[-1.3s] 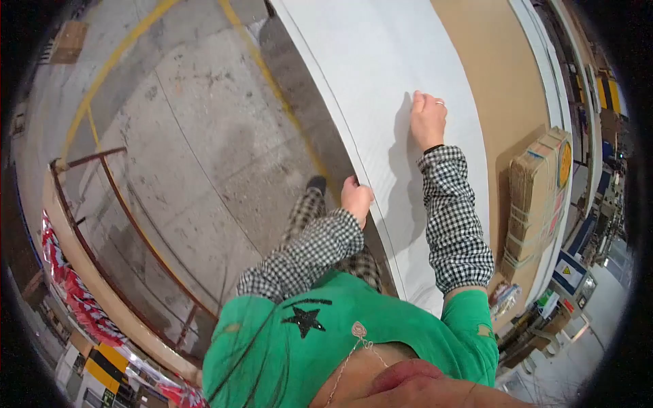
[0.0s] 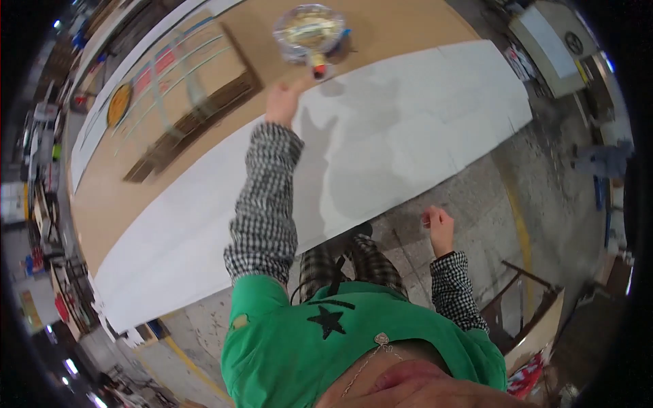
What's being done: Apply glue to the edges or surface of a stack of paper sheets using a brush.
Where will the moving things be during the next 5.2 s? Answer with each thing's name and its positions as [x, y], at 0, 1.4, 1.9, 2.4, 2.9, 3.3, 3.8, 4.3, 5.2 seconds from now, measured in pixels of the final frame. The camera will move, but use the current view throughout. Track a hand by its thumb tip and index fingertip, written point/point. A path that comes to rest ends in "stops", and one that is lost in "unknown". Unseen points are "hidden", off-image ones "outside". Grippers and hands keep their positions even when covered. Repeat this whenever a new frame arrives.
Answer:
plastic-lined glue pot with handle: [309, 33] [506, 57] [498, 80] [493, 54] [484, 82] [480, 79] [475, 78] stops
wide brush with red-tipped yellow handle: [315, 53] [499, 50] [501, 65] [488, 29] [505, 54] [520, 58] [508, 62] [511, 67] [510, 69]
left hand: [305, 80]/[291, 85] [502, 56]/[491, 60] [476, 53]/[471, 64] [472, 38]/[468, 43] [473, 52]/[470, 55] [459, 44]/[454, 47] [408, 53]/[401, 60] [396, 63]/[388, 69] [397, 72]/[389, 77]
right hand: [432, 206]/[425, 215] [536, 135]/[530, 137] [496, 70]/[495, 62] [490, 32]/[491, 31] [508, 46]/[507, 51] [527, 48]/[523, 51] [510, 55]/[508, 61] [513, 57]/[512, 60] [513, 62]/[513, 66]

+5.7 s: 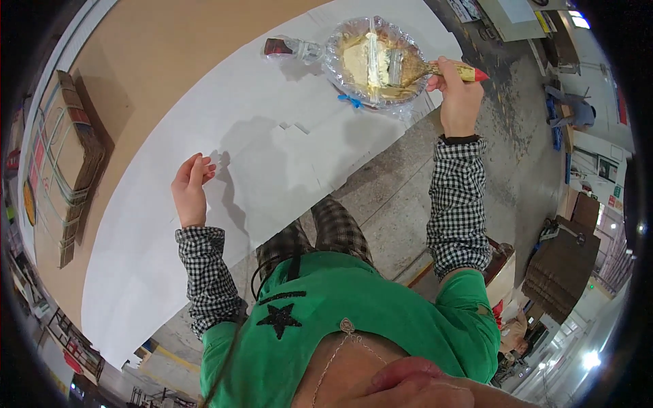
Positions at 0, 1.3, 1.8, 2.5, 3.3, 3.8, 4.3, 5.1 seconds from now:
wide brush with red-tipped yellow handle: [425, 69] [429, 82] [410, 88] [392, 83] [413, 80] [465, 110] [496, 168] [474, 148]
left hand: [196, 159]/[200, 155] [197, 174]/[201, 168] [192, 182]/[197, 175] [173, 194]/[178, 188] [171, 193]/[177, 186] [212, 172]/[215, 166] [425, 158]/[429, 125] [424, 126]/[427, 113]
right hand: [443, 60]/[438, 62] [467, 74]/[457, 80] [453, 72]/[436, 78] [440, 73]/[417, 75] [470, 89]/[433, 79] [504, 125]/[488, 116] [516, 182]/[507, 173] [487, 154]/[483, 151]

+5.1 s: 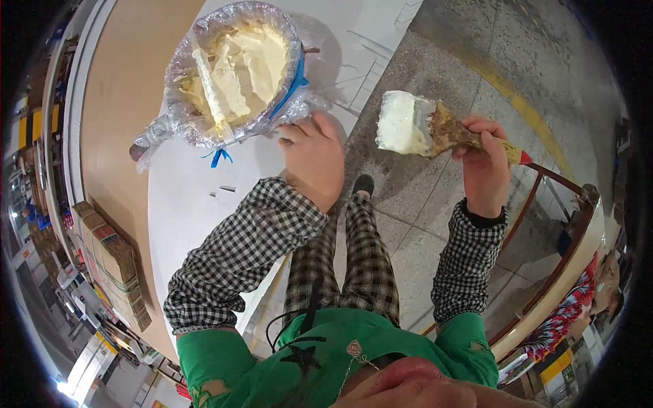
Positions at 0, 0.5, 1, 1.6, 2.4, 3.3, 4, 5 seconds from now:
wide brush with red-tipped yellow handle: [449, 133] [381, 135] [344, 144] [357, 113] [381, 59] [404, 37] [417, 6] [419, 32]
stack of white paper sheets: [225, 189] [215, 171] [202, 166] [205, 155] [208, 133] [226, 109] [233, 99] [235, 116]
left hand: [319, 140]/[309, 114] [293, 140]/[290, 119] [277, 137]/[279, 115] [281, 134]/[281, 119] [287, 117]/[289, 91] [304, 100]/[305, 79] [308, 96]/[310, 70] [305, 110]/[309, 85]
right hand: [489, 135]/[478, 128] [412, 121]/[402, 122] [367, 124]/[360, 126] [372, 106]/[365, 108] [399, 53]/[391, 56] [423, 21]/[416, 23] outside [439, 20]/[432, 23]

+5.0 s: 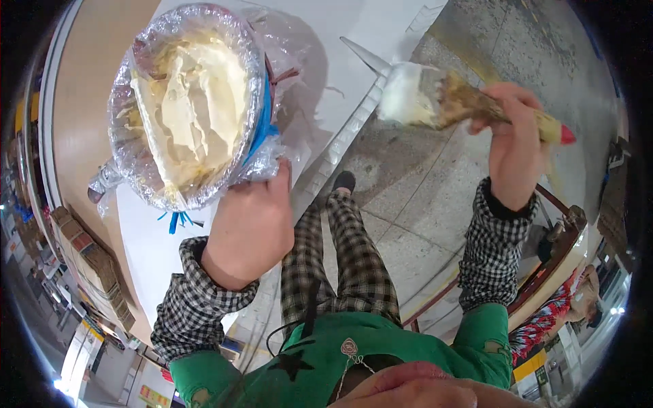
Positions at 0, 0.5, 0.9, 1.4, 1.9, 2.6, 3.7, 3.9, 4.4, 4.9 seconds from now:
wide brush with red-tipped yellow handle: [469, 103] [389, 214] [340, 249] [313, 287] [326, 352] [335, 336] [253, 299] [251, 305] [230, 318] [225, 312]
stack of white paper sheets: [179, 230] [164, 259] [164, 269] [171, 284] [164, 295] [194, 277] [163, 254] [158, 256] [154, 263] [150, 270]
left hand: [273, 207]/[279, 165] [256, 223]/[256, 198] [252, 235]/[249, 222] [251, 248]/[247, 236] [259, 279]/[239, 256] [252, 290]/[230, 268] [194, 278]/[195, 268] [192, 279]/[193, 267] [191, 279]/[190, 268] [189, 284]/[189, 275]
right hand: [508, 96]/[494, 94] [418, 213]/[405, 207] [370, 247]/[364, 245] [325, 294]/[323, 291] [348, 366]/[341, 358] [360, 346]/[353, 339] [262, 311]/[262, 303] [258, 320]/[258, 309] [232, 318]/[233, 314] [232, 321]/[233, 317]

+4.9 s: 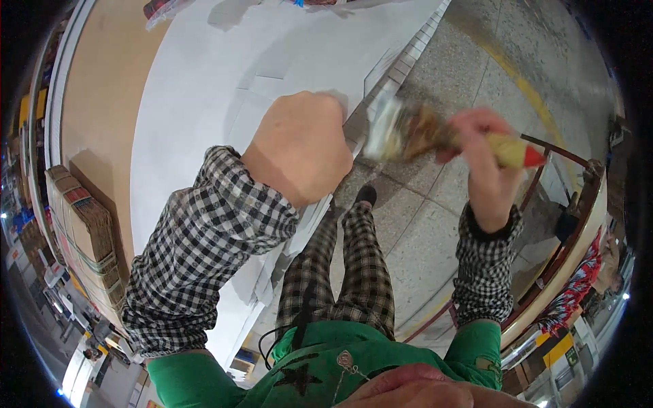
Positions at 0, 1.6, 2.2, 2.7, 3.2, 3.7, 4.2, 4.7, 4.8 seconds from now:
wide brush with red-tipped yellow handle: [441, 137] [386, 257] [365, 232] [353, 215] [355, 203] [318, 261] [299, 281] [317, 285] [319, 297]
stack of white paper sheets: [235, 122] [209, 208] [209, 201] [209, 193] [203, 202] [197, 214] [190, 221] [196, 224] [181, 222]
left hand: [331, 134]/[326, 121] [285, 216]/[245, 190] [259, 224]/[252, 209] [258, 224]/[254, 215] [262, 228]/[255, 218] [260, 229]/[251, 221] [259, 231]/[249, 224] [264, 237]/[254, 228] [261, 231]/[243, 223]
right hand: [471, 131]/[466, 128] [415, 256]/[406, 252] [395, 233]/[387, 227] [370, 210]/[369, 206] [369, 203]/[367, 202] [327, 259]/[327, 257] [308, 276]/[309, 275] [327, 279]/[324, 277] [338, 300]/[332, 297]

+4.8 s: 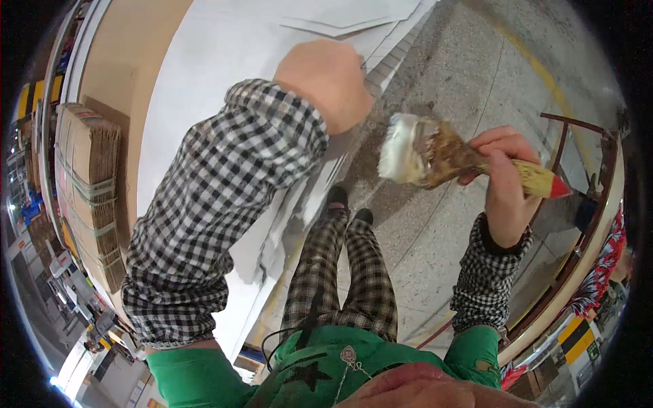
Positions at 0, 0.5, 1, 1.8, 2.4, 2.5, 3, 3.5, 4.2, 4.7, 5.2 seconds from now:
wide brush with red-tipped yellow handle: [464, 161] [480, 104] [490, 64] [466, 94] [431, 137] [424, 177] [476, 158] [491, 94] [466, 81] [455, 111] [417, 171]
stack of white paper sheets: [225, 87] [241, 76] [280, 60] [257, 71] [237, 89] [238, 87] [227, 105] [266, 68] [261, 74] [248, 88] [229, 101]
left hand: [354, 90]/[323, 87] [338, 111]/[296, 66] [360, 91]/[345, 80] [361, 94]/[342, 88] [357, 98]/[336, 94] [359, 100]/[337, 95] [330, 146]/[275, 104] [349, 99]/[332, 77] [349, 107]/[331, 105] stops
right hand: [495, 153]/[485, 153] [506, 93]/[497, 93] [506, 65]/[500, 65] [470, 95]/[474, 92] [440, 136]/[444, 132] [431, 173]/[433, 167] [498, 152]/[489, 154] [514, 93]/[506, 92] [475, 80]/[475, 78] [464, 109]/[468, 109] [426, 166]/[429, 163]

